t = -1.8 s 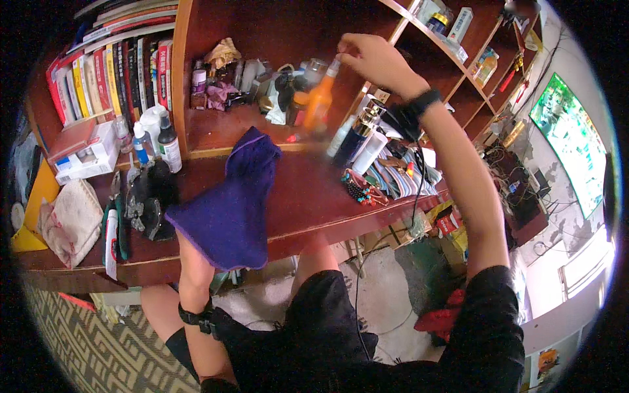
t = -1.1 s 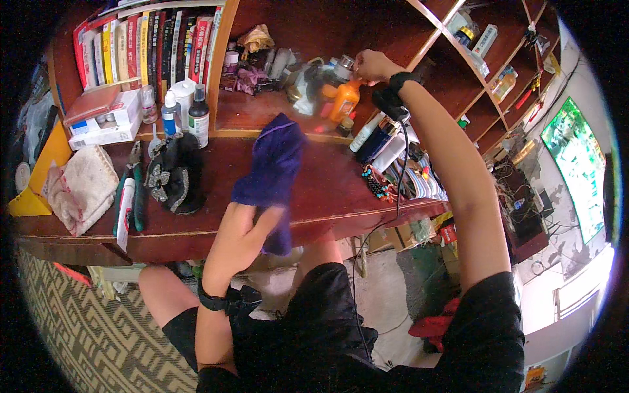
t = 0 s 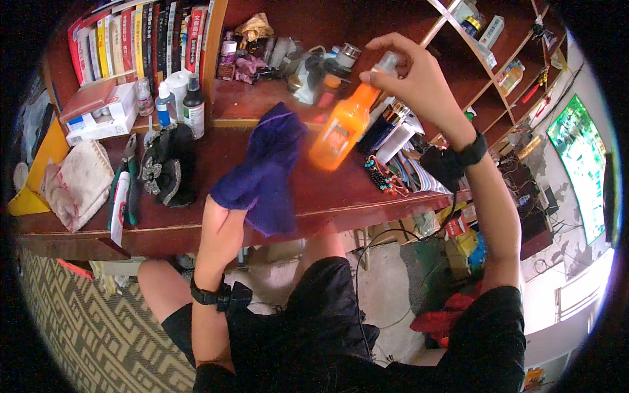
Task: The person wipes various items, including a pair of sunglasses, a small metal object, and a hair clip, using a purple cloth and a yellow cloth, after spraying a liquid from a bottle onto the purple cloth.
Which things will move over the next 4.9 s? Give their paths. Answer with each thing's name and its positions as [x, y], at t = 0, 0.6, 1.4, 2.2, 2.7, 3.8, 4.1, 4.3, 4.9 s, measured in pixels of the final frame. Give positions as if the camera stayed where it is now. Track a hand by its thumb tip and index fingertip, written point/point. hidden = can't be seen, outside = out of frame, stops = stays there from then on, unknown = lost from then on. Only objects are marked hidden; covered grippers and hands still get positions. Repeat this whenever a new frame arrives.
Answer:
purple cloth: [263, 172] [263, 176] [300, 147] [288, 154] [289, 160] [288, 144] [306, 145] [289, 159] [290, 152]
orange spray bottle: [346, 125] [325, 152] [338, 118] [340, 133] [340, 136] [320, 134] [315, 142] [310, 145] [315, 149]
left hand: [258, 196]/[261, 179] [275, 209]/[270, 177] [322, 144]/[319, 134] [306, 163]/[294, 145] [312, 172]/[295, 144] [319, 142]/[319, 128] [313, 132]/[316, 133] [289, 148]/[294, 144] [308, 149]/[297, 126]
right hand: [366, 77]/[375, 55] [336, 106]/[344, 103] [317, 106]/[313, 102] [322, 118]/[317, 113] [334, 111]/[331, 88] [329, 121]/[315, 104] [320, 177]/[323, 132] [310, 185]/[314, 139] [304, 205]/[309, 140]

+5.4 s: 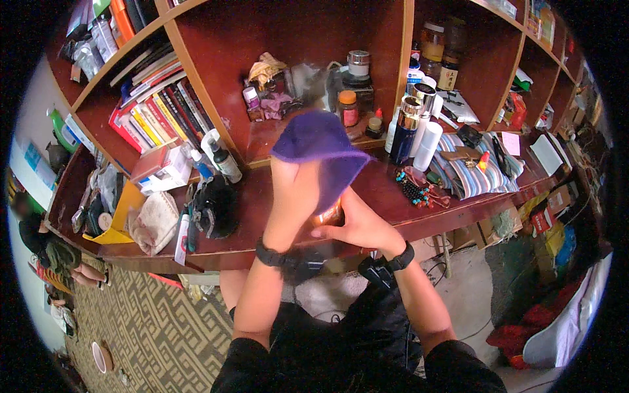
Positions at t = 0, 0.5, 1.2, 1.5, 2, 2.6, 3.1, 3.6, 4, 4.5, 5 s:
purple cloth: [321, 152] [304, 186] [321, 162] [319, 172] [325, 197] [295, 201] [312, 210] [304, 223] [282, 218] [285, 211] [271, 214]
orange spray bottle: [329, 201] [321, 182] [328, 198] [318, 181] [316, 177] [312, 173] [326, 208] [271, 245] [231, 245] [238, 259] [318, 165]
left hand: [319, 143]/[327, 130] [301, 170]/[299, 160] [326, 160]/[325, 147] [334, 170]/[329, 163] [340, 196]/[331, 188] [343, 207]/[314, 176] [356, 242]/[341, 208] [335, 263]/[326, 219] [294, 226]/[302, 210] [279, 212]/[289, 219] [279, 216]/[269, 204]
right hand: [314, 235]/[320, 173] [314, 228]/[317, 177] [317, 233]/[315, 193] [319, 225]/[318, 184] [336, 234]/[346, 180] [280, 162]/[302, 138] [331, 190]/[341, 182] [329, 261]/[344, 222] [343, 237]/[358, 235] [329, 263]/[347, 254] [384, 94]/[386, 88]

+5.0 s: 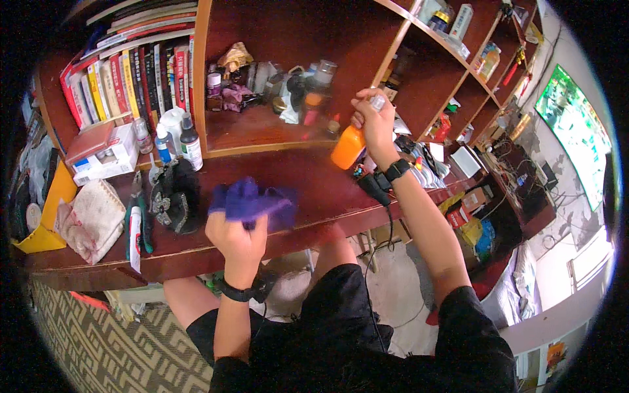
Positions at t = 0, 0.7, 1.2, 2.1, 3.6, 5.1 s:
purple cloth: [252, 202] [255, 198] [249, 189] [252, 204] [255, 210] [250, 227]
small red clip: [310, 136] [310, 136] [302, 139] [287, 147] [261, 187] [274, 208]
left hand: [260, 204]/[251, 191] [268, 204]/[258, 191] [268, 213]/[246, 174] [260, 206]/[244, 188] [251, 207]/[248, 188] [252, 223]/[248, 220]
right hand: [357, 102]/[360, 96] [344, 101]/[348, 93] [313, 133]/[313, 134] [290, 135]/[291, 133] [265, 188]/[265, 182] [278, 202]/[271, 201]

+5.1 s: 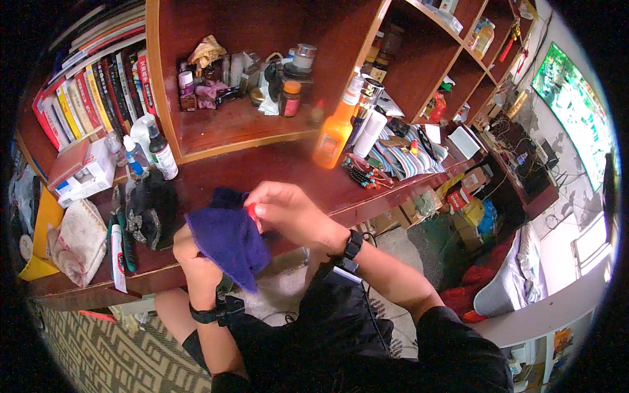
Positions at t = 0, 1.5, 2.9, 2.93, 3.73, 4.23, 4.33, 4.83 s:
purple cloth: [229, 236] [238, 223] stops
small red clip: [254, 212] [349, 156] hidden hidden hidden [345, 157] stops
black hair clip: [273, 75] [273, 75] [273, 78] [272, 78] [226, 88] [439, 103] [450, 115] [416, 148]
left hand: [231, 232]/[226, 229] [236, 223]/[230, 214] [251, 227]/[247, 216] [253, 227]/[247, 216] [252, 230]/[247, 219] [241, 231]/[239, 217] stops
right hand: [256, 207]/[249, 206] [353, 158]/[357, 148] [280, 85]/[280, 79] [280, 85]/[279, 79] [248, 111]/[244, 83] [447, 134]/[456, 112] [457, 139]/[463, 126] [406, 161]/[420, 154]

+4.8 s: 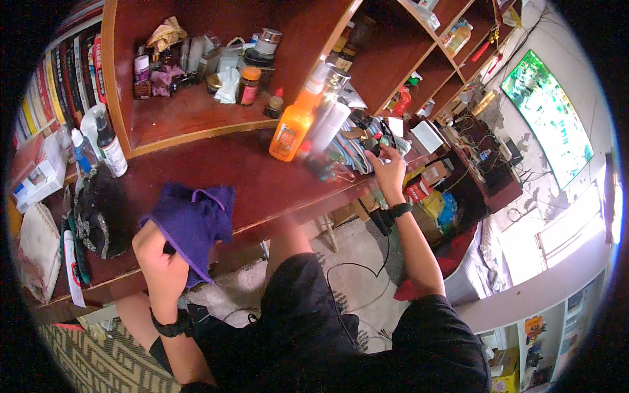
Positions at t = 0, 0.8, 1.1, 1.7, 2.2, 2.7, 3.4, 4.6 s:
purple cloth: [193, 222] [195, 220] [190, 222] [191, 222] [189, 220] [176, 225] [174, 236] [162, 241]
black hair clip: [378, 140] [374, 125] hidden hidden hidden hidden [371, 126] [371, 126]
black hair clip with rhinestone flower: [187, 82] [187, 82] [187, 82] [188, 77] [192, 72] [200, 143] [192, 211] [174, 205]
left hand: [191, 232]/[186, 221] [202, 242]/[203, 228] [198, 242]/[196, 230] [196, 248]/[194, 241] [200, 240]/[195, 233] [187, 230]/[169, 208] [181, 229]/[165, 208] [174, 235]/[148, 202]
right hand: [367, 153]/[382, 147] [378, 133]/[391, 128] [276, 141]/[287, 131] [187, 82]/[189, 67] [199, 75]/[198, 70] [215, 137]/[206, 134] [202, 226]/[198, 215] [202, 237]/[210, 170]

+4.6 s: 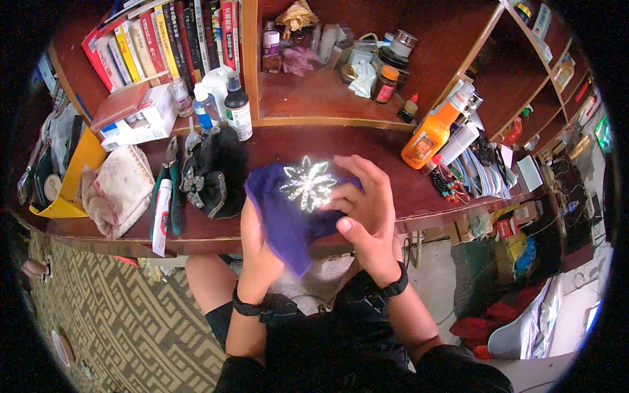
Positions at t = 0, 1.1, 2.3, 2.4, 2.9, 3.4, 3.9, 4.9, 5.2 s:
purple cloth: [285, 216] [283, 213] [299, 206] [298, 207] [309, 210] [309, 206] [328, 201] [305, 171] [305, 171]
black hair clip with rhinestone flower: [309, 184] [331, 198] [482, 143] [481, 140] hidden hidden hidden [479, 145] [479, 145]
yellow striped cloth bow: [297, 16] [297, 16] [297, 16] [297, 16] [297, 16] [298, 16] outside [413, 261] [355, 293]
left hand: [300, 213]/[278, 174] [285, 196]/[275, 190] [288, 196]/[278, 198] [290, 197]/[279, 197] [308, 205]/[292, 193] [310, 206]/[303, 180] [322, 212]/[315, 185] [367, 255]/[363, 224] [341, 315]/[333, 269]
right hand: [335, 223]/[355, 160] [331, 225]/[348, 181] [476, 152]/[480, 163] [478, 148]/[478, 164] [463, 170]/[462, 176] [306, 32]/[308, 8] outside [428, 234]/[431, 235] [361, 266]/[356, 263]

